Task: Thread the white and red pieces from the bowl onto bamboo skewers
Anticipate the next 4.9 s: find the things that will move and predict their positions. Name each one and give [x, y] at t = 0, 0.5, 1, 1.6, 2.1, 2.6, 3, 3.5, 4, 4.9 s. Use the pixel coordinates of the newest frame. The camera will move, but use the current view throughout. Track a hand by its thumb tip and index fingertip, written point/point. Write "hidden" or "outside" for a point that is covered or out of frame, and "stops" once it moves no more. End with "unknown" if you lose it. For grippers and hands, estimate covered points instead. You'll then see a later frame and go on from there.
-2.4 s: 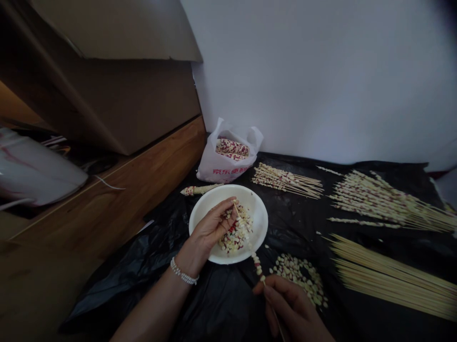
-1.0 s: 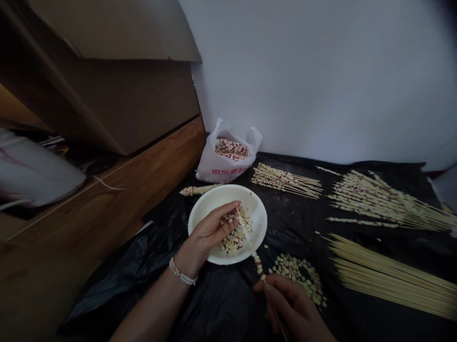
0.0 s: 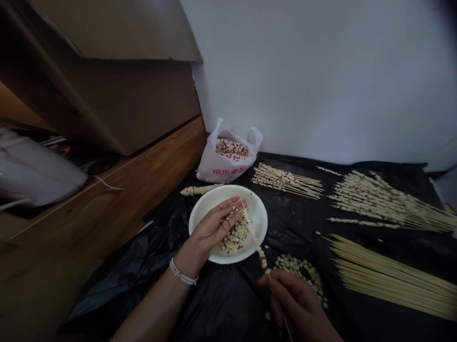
left hand: [236, 209]/[238, 198] [229, 201]/[230, 195] [234, 203]/[235, 196] [236, 205]/[238, 198] [237, 206]/[238, 199] [238, 206]/[239, 199] [238, 206]/[237, 196] [234, 202]/[236, 199] [234, 203]/[236, 201] [238, 207]/[238, 198]
right hand: [267, 276]/[255, 288] [264, 281]/[255, 295] [263, 283]/[253, 298] [263, 282]/[253, 296] [262, 283]/[252, 298] [262, 286]/[253, 303] [263, 282]/[254, 297] stops

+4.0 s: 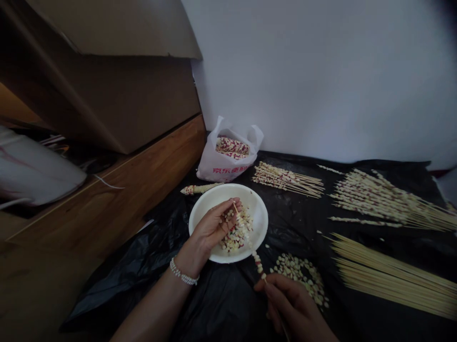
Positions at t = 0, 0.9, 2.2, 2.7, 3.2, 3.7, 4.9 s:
left hand: [235, 202]/[237, 199] [238, 206]/[238, 196] [235, 203]/[237, 197] [236, 203]/[236, 196] [236, 205]/[237, 199] [239, 206]/[241, 203] [236, 211]/[235, 193]

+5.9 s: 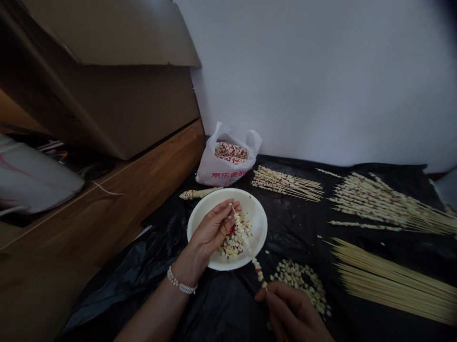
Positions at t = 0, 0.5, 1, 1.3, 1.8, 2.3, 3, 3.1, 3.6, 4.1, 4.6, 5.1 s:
bamboo skewer with white and red kernels: [255, 261] [255, 261] [255, 262] [255, 261] [256, 259] [256, 260] [264, 252] [264, 253] [268, 257] [271, 254] [271, 255] [266, 260]
left hand: [233, 208]/[233, 200] [236, 209]/[235, 202] [235, 210]/[236, 202] [235, 210]/[236, 203] [230, 203]/[234, 201] [235, 206]/[237, 205] [238, 218]/[238, 202] [237, 216]/[238, 199] [233, 211]/[236, 198] [230, 214]/[231, 199] [224, 205]/[227, 196] [227, 206]/[227, 201]
right hand: [264, 288]/[255, 304] [264, 291]/[255, 306] [264, 289]/[254, 306] [266, 289]/[254, 306] [267, 286]/[255, 300] [266, 288]/[254, 300] [274, 276]/[266, 291] [278, 273]/[272, 289] [282, 275]/[277, 289] [283, 273]/[278, 285] [281, 275]/[276, 284] [275, 283]/[268, 291]

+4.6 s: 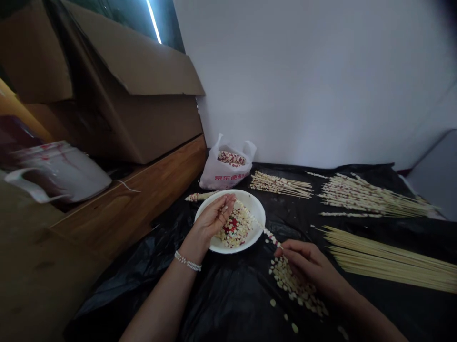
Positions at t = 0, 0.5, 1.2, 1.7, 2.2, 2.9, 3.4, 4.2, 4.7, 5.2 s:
bamboo skewer with white and red kernels: [268, 233] [264, 238] [260, 240] [259, 241] [258, 247] stops
left hand: [226, 198]/[229, 191] [229, 199]/[229, 193] [230, 198]/[230, 194] [231, 198]/[231, 195] [233, 199]/[232, 195] [234, 199]/[232, 196] [236, 199]/[233, 198] [230, 197]/[232, 196] [231, 197]/[234, 198] [231, 204]/[232, 195]
right hand: [277, 246]/[274, 259] [272, 252]/[267, 264] [267, 258]/[260, 268] [266, 259]/[259, 270] [262, 266]/[257, 276] [263, 265]/[258, 277] [265, 262]/[258, 276] [261, 263]/[256, 275] [262, 263]/[256, 273] [262, 259]/[257, 270]

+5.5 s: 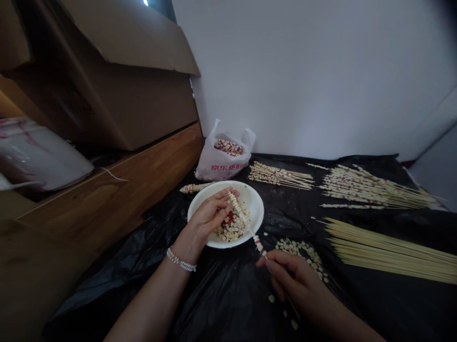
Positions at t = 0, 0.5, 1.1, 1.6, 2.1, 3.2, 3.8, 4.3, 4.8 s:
left hand: [232, 206]/[232, 185] [219, 189]/[226, 186] [221, 190]/[225, 187] [227, 191]/[227, 184] [229, 193]/[229, 187] [228, 192]/[226, 186] [223, 187]/[228, 186] [231, 194]/[227, 182] [231, 190]/[231, 187]

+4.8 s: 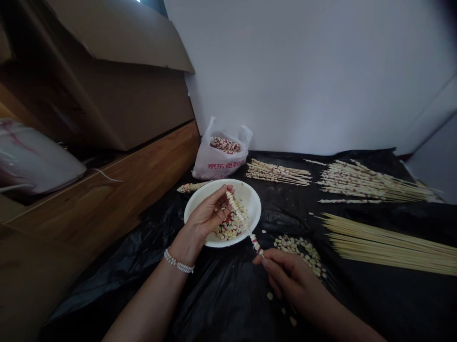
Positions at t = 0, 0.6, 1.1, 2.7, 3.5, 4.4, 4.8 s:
bamboo skewer with white and red kernels: [254, 239] [259, 226] [319, 188] hidden hidden hidden hidden
bare bamboo skewer: hidden hidden hidden hidden [355, 222] [340, 248] [329, 201]
left hand: [228, 189]/[228, 185] [221, 187]/[222, 181] [226, 192]/[228, 184] [229, 194]/[228, 183] [227, 205]/[228, 180] [226, 210]/[229, 182] [227, 200]/[228, 182]
right hand: [259, 257]/[252, 267] [274, 245]/[266, 256] [324, 205]/[319, 206] unknown

